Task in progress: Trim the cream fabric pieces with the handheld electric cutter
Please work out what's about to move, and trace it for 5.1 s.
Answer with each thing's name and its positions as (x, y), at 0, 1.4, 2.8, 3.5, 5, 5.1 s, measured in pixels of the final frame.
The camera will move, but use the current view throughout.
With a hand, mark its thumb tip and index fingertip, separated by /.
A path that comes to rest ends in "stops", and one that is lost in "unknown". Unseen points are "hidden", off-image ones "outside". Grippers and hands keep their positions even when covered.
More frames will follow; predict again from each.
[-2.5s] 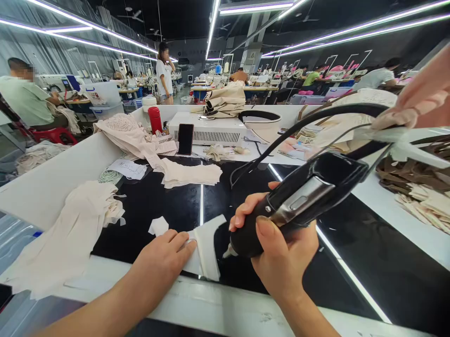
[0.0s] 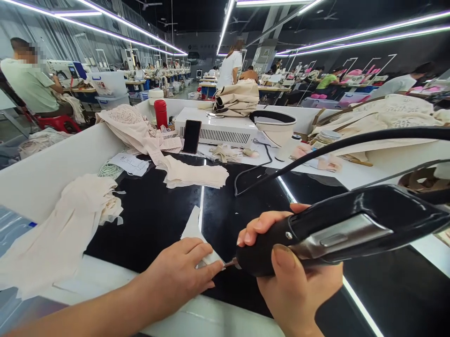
black electric cutter: (337, 234) (280, 205) (266, 198) (264, 198) (251, 183) (245, 183)
cream fabric piece: (197, 242) (200, 242) (196, 266) (185, 271) (195, 268) (194, 268)
left hand: (212, 280)/(221, 261) (212, 283)/(222, 263) (200, 274)/(208, 254) (196, 237)/(202, 237) (192, 255)/(200, 244) (193, 255)/(200, 243)
right hand: (272, 235)/(291, 206) (240, 204)/(257, 198) (230, 201)/(247, 194) (226, 201)/(244, 192) (220, 186)/(241, 171) (216, 184)/(236, 173)

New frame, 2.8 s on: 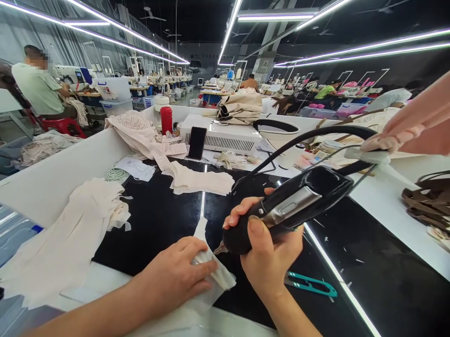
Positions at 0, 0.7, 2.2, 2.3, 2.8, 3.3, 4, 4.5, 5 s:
black electric cutter: (285, 210) (281, 210) (274, 195) (269, 195) (260, 190) (305, 180) (317, 198) stops
cream fabric piece: (204, 276) (194, 282) (203, 279) (203, 278) (203, 281) (184, 290) (173, 291) (186, 300) (189, 311)
teal thread snips: (307, 284) (307, 284) (307, 284) (307, 284) (307, 284) (307, 284) (303, 279) (288, 298) (264, 301)
left hand: (208, 285)/(217, 264) (205, 246)/(210, 246) (200, 264)/(207, 253) (201, 265)/(208, 253) (200, 263)/(208, 253) (206, 246)/(205, 249) (205, 256)/(201, 253) (231, 281)/(224, 276) (240, 299)/(232, 297)
right hand: (246, 211)/(262, 205) (241, 211)/(259, 203) (235, 196)/(255, 181) (230, 194)/(250, 183) (224, 190)/(241, 180) (264, 199)/(273, 186) (297, 274)/(290, 274) (277, 293)/(250, 266) (253, 290)/(227, 273)

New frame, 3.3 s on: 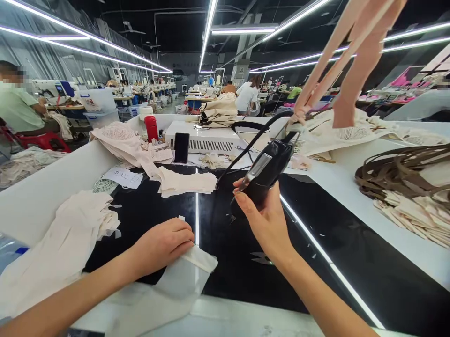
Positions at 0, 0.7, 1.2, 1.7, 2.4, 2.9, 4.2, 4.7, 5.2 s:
black electric cutter: (266, 172) (295, 185) stops
cream fabric piece: (176, 286) (167, 290) (178, 293) (180, 302) (173, 313) (172, 320) hidden (231, 275) (179, 227)
teal thread snips: (269, 259) (279, 258) (260, 272) (239, 277) (236, 282) (245, 289) (309, 276) (312, 255) hidden
left hand: (194, 242)/(194, 245) (195, 253)/(191, 250) (217, 268)/(212, 267) (223, 282)/(219, 284) (222, 286)/(212, 297) (221, 290)/(216, 296) (241, 328)/(241, 325) (236, 287)/(236, 278) (165, 202)/(165, 207)
right hand: (234, 191)/(243, 180) (274, 255)/(271, 258) (255, 272)/(234, 254) (235, 273)/(215, 263) (225, 274)/(217, 290) (227, 276)/(215, 286) (283, 273)/(270, 252) unknown

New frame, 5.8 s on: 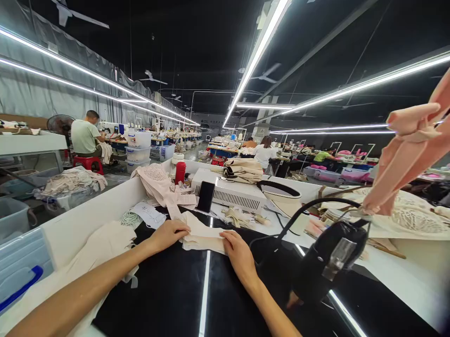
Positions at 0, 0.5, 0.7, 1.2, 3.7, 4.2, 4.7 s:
cream fabric piece: (201, 235) (204, 235) (207, 236) stops
cream fabric piece: hidden hidden hidden hidden (84, 266) outside outside
left hand: (191, 232)/(191, 232) (193, 239)/(194, 242) (200, 234)/(203, 233) (199, 241)/(201, 229) (122, 222)/(118, 221) unknown
right hand: (217, 235)/(218, 228) (218, 241)/(220, 235) (218, 240)/(220, 232) (212, 244)/(214, 234) outside outside outside

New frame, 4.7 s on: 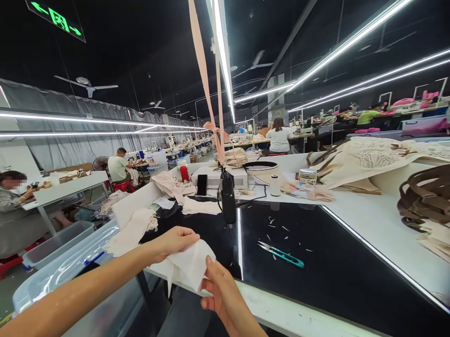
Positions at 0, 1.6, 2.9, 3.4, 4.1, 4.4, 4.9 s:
cream fabric piece: (190, 262) (187, 245) (195, 258) (193, 265) (187, 260) stops
left hand: (205, 236)/(194, 247) (182, 236)/(181, 243) (218, 277)/(218, 266) (222, 264)/(220, 268) (220, 259)/(222, 264) (219, 259)/(223, 260) (219, 266)/(224, 258)
right hand: (206, 251)/(196, 264) (203, 220)/(208, 232) (216, 208)/(232, 193) (217, 200)/(227, 194) (217, 199)/(227, 190) (215, 201)/(223, 196) (215, 201)/(223, 198)

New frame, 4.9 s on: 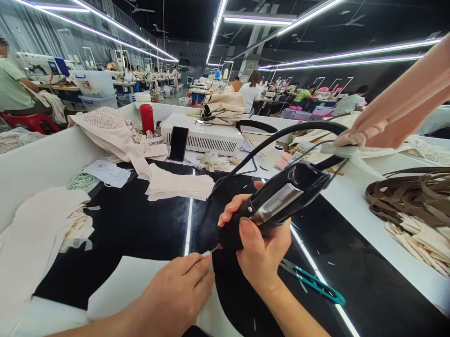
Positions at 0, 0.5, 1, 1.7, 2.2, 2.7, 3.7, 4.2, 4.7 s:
black electric cutter: (274, 204) (274, 204) (272, 205) (272, 205) (267, 208) (272, 202) (328, 241) (314, 230) (320, 233)
cream fabric piece: (149, 286) (149, 285) (150, 286) (149, 286) (149, 286) (149, 286) (141, 267) stops
left hand: (207, 284)/(214, 270) (207, 283)/(213, 270) (206, 283)/(213, 272) (204, 280)/(212, 269) (207, 278)/(211, 268) (199, 272)/(207, 266) (217, 300)/(219, 279) (213, 297)/(218, 274) (212, 298)/(217, 273)
right hand: (236, 212)/(250, 201) (238, 211)/(253, 197) (235, 211)/(249, 200) (235, 211)/(252, 191) (233, 216)/(247, 194) (231, 211)/(251, 199) (278, 251)/(295, 216) (270, 238)/(286, 206) (275, 245)/(289, 210)

